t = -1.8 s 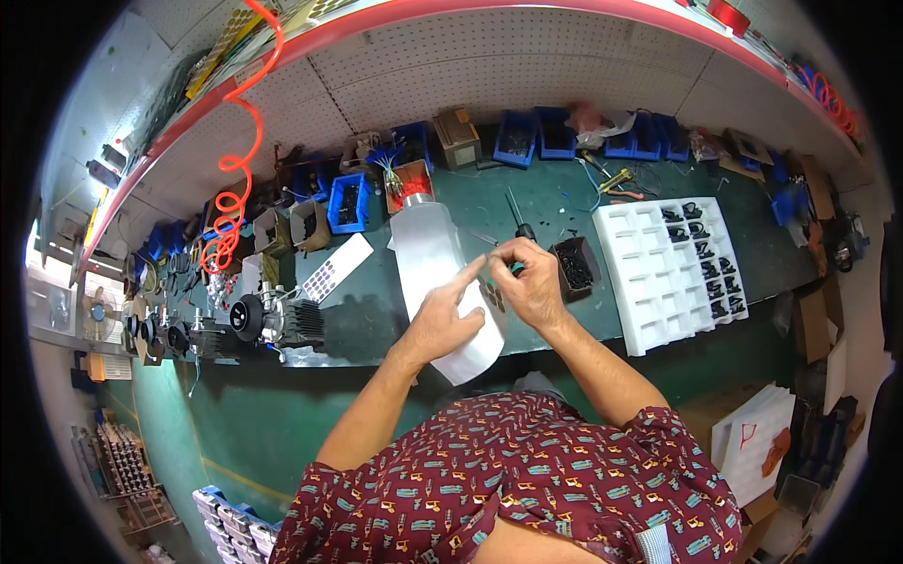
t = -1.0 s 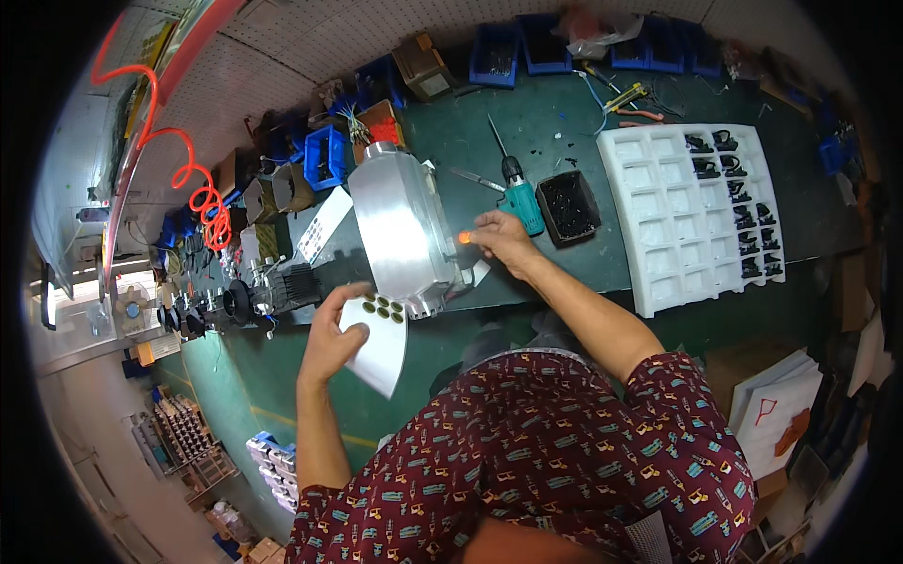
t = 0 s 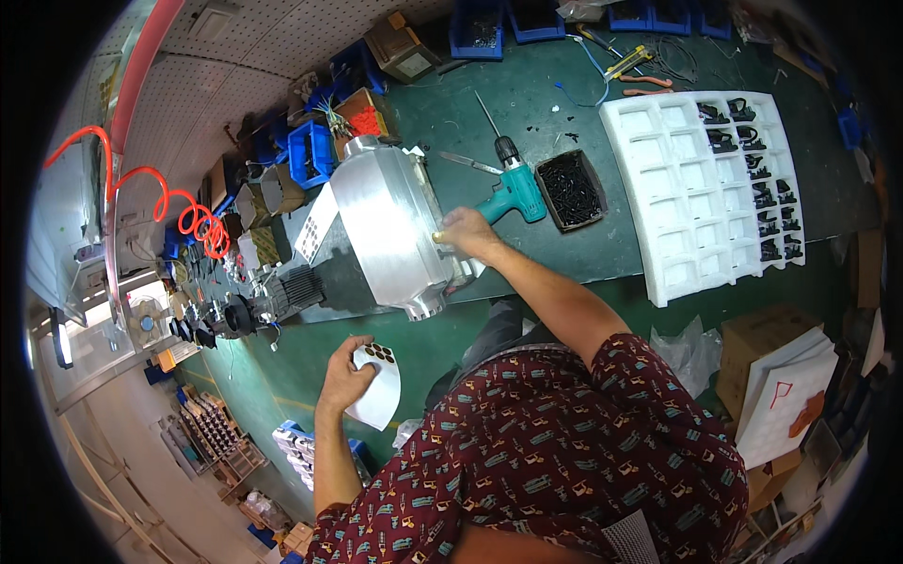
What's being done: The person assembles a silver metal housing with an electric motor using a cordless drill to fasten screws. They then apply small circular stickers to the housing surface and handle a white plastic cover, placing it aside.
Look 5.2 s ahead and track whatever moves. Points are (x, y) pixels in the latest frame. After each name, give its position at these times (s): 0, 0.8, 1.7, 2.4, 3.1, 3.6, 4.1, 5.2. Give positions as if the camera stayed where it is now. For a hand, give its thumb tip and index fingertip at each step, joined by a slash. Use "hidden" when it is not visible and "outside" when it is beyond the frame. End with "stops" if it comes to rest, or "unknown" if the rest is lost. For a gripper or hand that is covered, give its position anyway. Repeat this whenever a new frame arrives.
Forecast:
sheet of round gold stickers: (377, 386) (366, 283) stops
sheet of oval holographic stickers: (317, 223) (317, 223) (327, 220) (294, 220) (305, 223) (335, 217) (367, 212) (297, 232)
oval holographic sticker: hidden hidden hidden hidden (343, 223) (370, 223) (395, 200) (443, 192)
left hand: (372, 367)/(371, 341) (355, 288)/(335, 258) (358, 214)/(334, 192) (285, 189)/(291, 185) (324, 241)/(332, 234) (355, 233)/(368, 231) (372, 239)/(368, 205) (302, 259)/(277, 235)
right hand: (437, 239)/(443, 225) (466, 229)/(474, 224) (514, 254)/(521, 256) (373, 224)/(381, 208) (349, 236)/(349, 219) (374, 227)/(376, 225) (396, 201)/(399, 204) (442, 193)/(451, 173)

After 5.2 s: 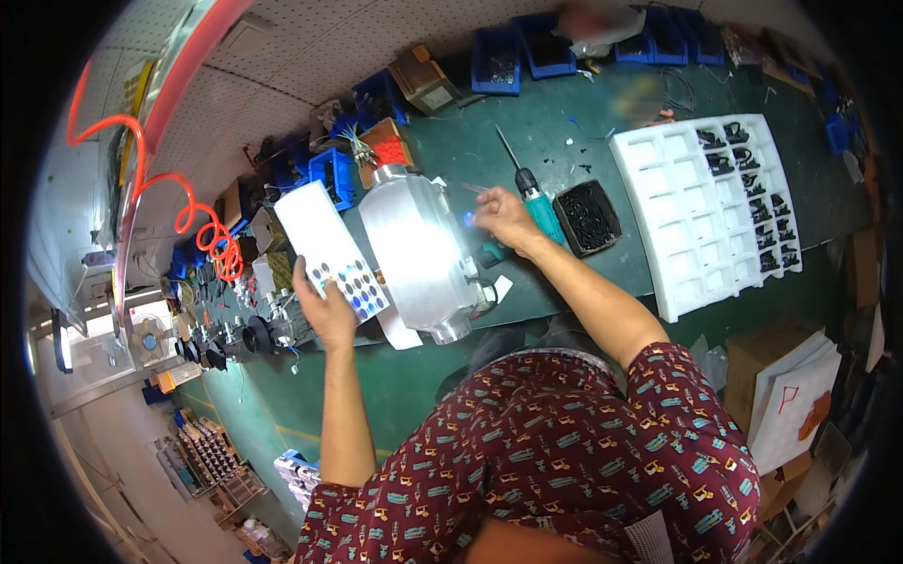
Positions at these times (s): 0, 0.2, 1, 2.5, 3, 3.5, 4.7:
sheet of oval holographic stickers: (330, 252) (335, 287) (347, 295) (364, 233) stops
oval holographic sticker: (468, 220) (459, 244) hidden hidden hidden hidden hidden
small box of black screws: (587, 217) (587, 217) (587, 217) (590, 218) (599, 235) stops
left hand: (330, 281)/(305, 255) (328, 307)/(306, 284) (338, 318)/(317, 295) (420, 370)/(417, 360) (422, 335)/(445, 336) (424, 318)/(453, 307) (420, 327)/(448, 318)
right hand: (468, 221)/(475, 202) (460, 243)/(464, 226) (448, 242)/(453, 227) (614, 219)/(619, 219) (617, 243)/(622, 240) (512, 287)/(504, 281) (515, 283)/(514, 272)

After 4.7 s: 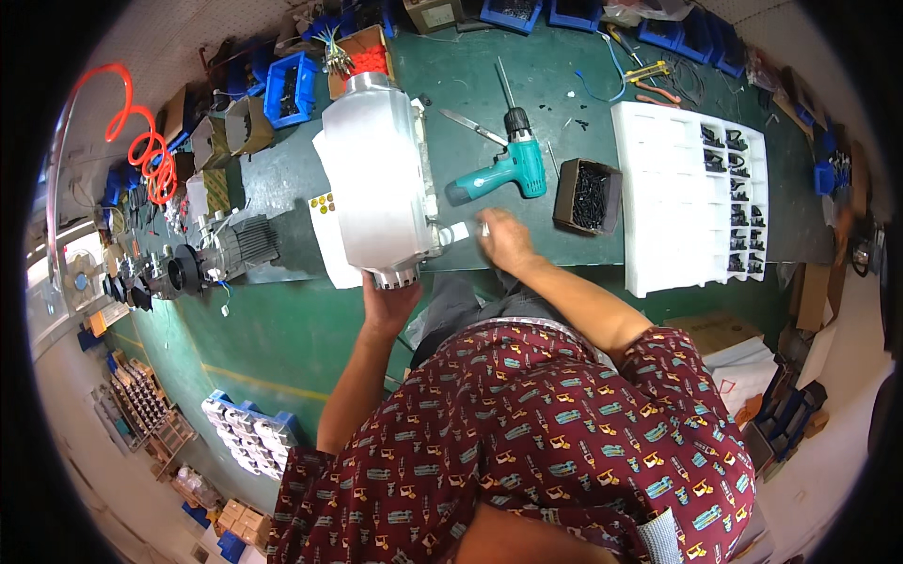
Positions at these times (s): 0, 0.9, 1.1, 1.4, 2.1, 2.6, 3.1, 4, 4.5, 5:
white foam tray with black parts: (691, 195) (691, 195) (691, 195) (691, 195) (691, 195) (695, 193) (740, 198) (699, 180) stops
small white paper slip: (457, 233) (456, 254) (455, 257) (466, 271) (511, 215) (623, 184) (729, 163) (529, 52) (498, 64) (498, 64)
left hand: (368, 266)/(398, 258) (428, 281)/(427, 289) (436, 279)/(432, 291) (439, 269)/(436, 278) (460, 271)/(459, 262) (435, 282)/(434, 278) (423, 299)/(424, 294) (376, 336)/(376, 330) (374, 344)/(376, 338) (371, 336)/(372, 330)
right hand: (480, 228)/(481, 216) (472, 271)/(465, 260) (473, 269)/(465, 256) (473, 269)/(469, 261) (523, 210)/(521, 216) (612, 179)/(613, 175) (733, 159)/(733, 170) (526, 90)/(533, 56) (423, 110)/(410, 106) (425, 111)/(415, 110)

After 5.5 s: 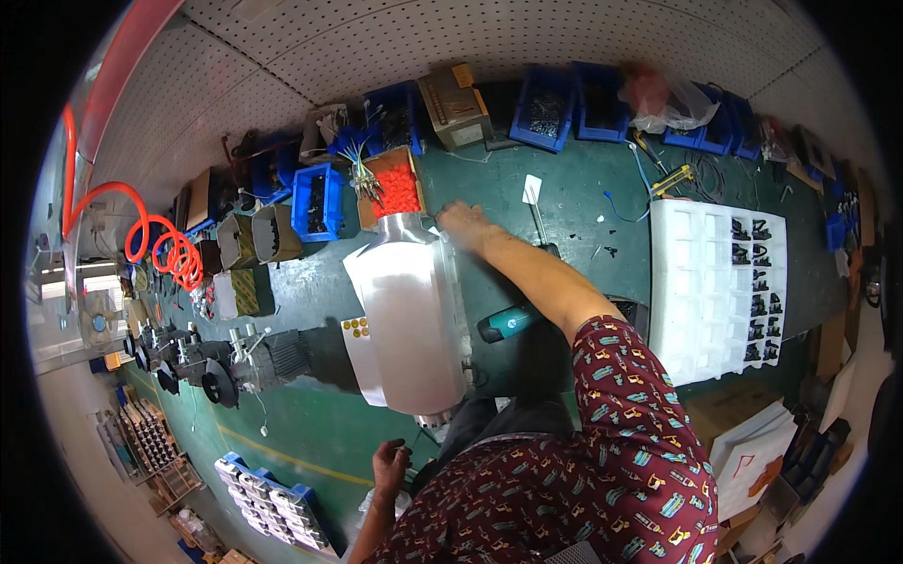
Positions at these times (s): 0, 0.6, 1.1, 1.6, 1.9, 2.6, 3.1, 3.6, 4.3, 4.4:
yellow rectangular label: hidden hidden (465, 241) (455, 330) (443, 356) (426, 371) (427, 372) (429, 371) (432, 342) (433, 343)
white label backing paper: hidden hidden (441, 257) hidden hidden hidden hidden hidden (378, 413) (380, 414)
left hand: (403, 449)/(404, 441) (407, 438)/(410, 433) (352, 370)/(353, 357) (439, 324)/(444, 323) (438, 345)/(440, 345) (423, 365)/(426, 358) (421, 366)/(424, 359) (424, 364)/(427, 356) (424, 361)/(431, 338) (424, 361)/(431, 339)
right hand: (455, 232)/(444, 228) (457, 236)/(447, 233) (471, 258)/(467, 261) (471, 309)/(468, 318) (449, 338)/(455, 344) (432, 361)/(436, 363) (430, 360)/(434, 366) (429, 357)/(436, 367) (442, 339)/(443, 346) (444, 337)/(444, 346)

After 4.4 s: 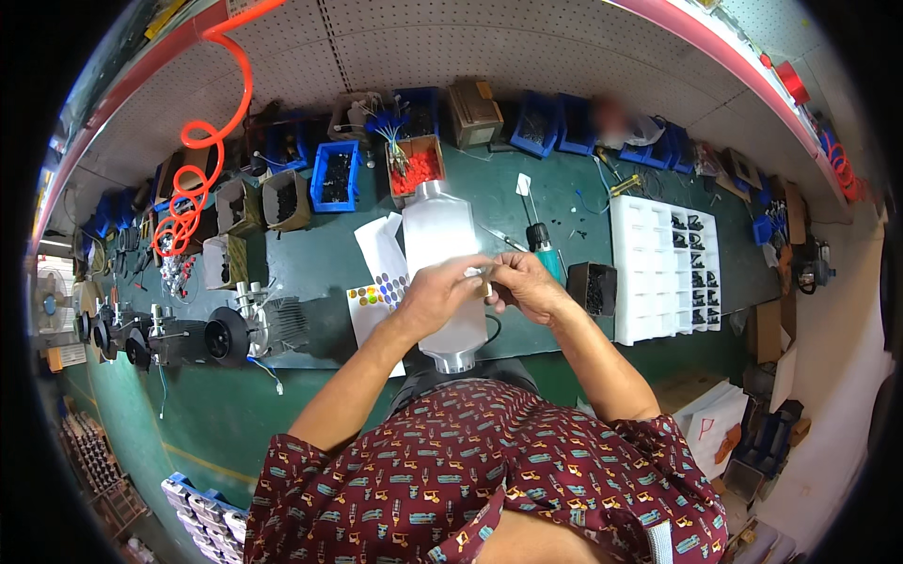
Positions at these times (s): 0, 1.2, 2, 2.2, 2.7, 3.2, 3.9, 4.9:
silver metal housing: (443, 251) (443, 251) (443, 251) (443, 251) (443, 251) (443, 251) (445, 280) (513, 360)
yellow rectangular label: (483, 271) (442, 235) (433, 219) (433, 219) (436, 216) (437, 216) (429, 209) (519, 289)
white label backing paper: (488, 290) (505, 202) stops
left hand: (479, 283)/(485, 264) (428, 243)/(432, 247) (422, 229)/(405, 211) (420, 227)/(402, 205) (421, 226)/(402, 205) (406, 251)/(390, 247) (440, 362)/(434, 354) (438, 429)/(394, 397)
right hand: (488, 268)/(485, 278) (501, 248)/(501, 243) (455, 221)/(464, 219) (455, 219)/(465, 217) (456, 218)/(465, 216) (454, 180)/(468, 170) (439, 202)/(422, 172) (530, 262)/(512, 274)

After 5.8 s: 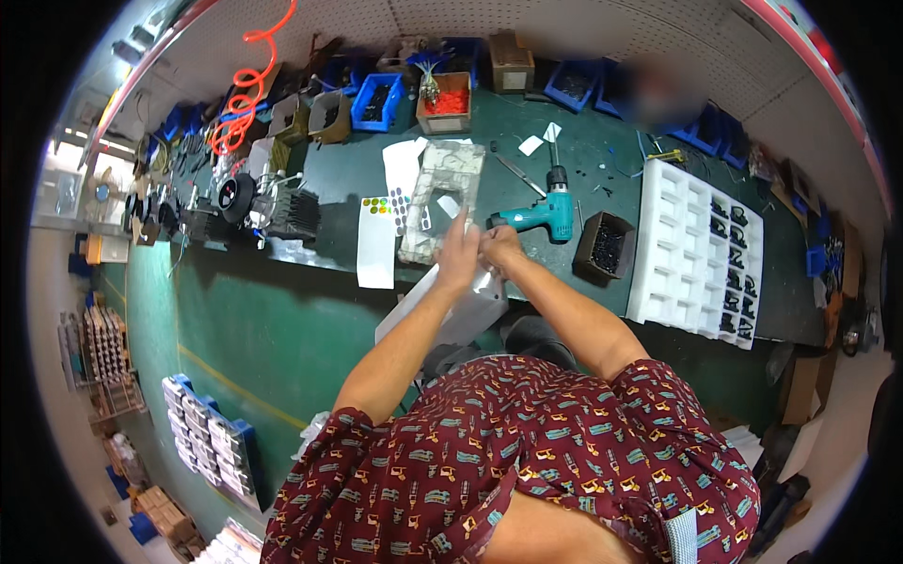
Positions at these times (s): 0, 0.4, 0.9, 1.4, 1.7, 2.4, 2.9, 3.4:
silver metal housing: (459, 310) (451, 322) (457, 314) (536, 273) (573, 247) (549, 251) (545, 249) (537, 251)
yellow rectangular label: (487, 263) (478, 279) (516, 261) hidden hidden hidden hidden hidden
left hand: (473, 229)/(461, 209) (373, 363)/(397, 366) (392, 373)/(376, 347) (501, 261)/(496, 222) (568, 216)/(554, 194) (578, 204)/(556, 172) (575, 203)/(553, 174) (571, 209)/(552, 180)
right hand: (478, 240)/(479, 244) (493, 251)/(495, 241) (521, 240)/(522, 246) (575, 259)/(555, 289) (575, 286)/(565, 287) (522, 299)/(512, 304) (515, 292)/(511, 299) (524, 285)/(547, 291)

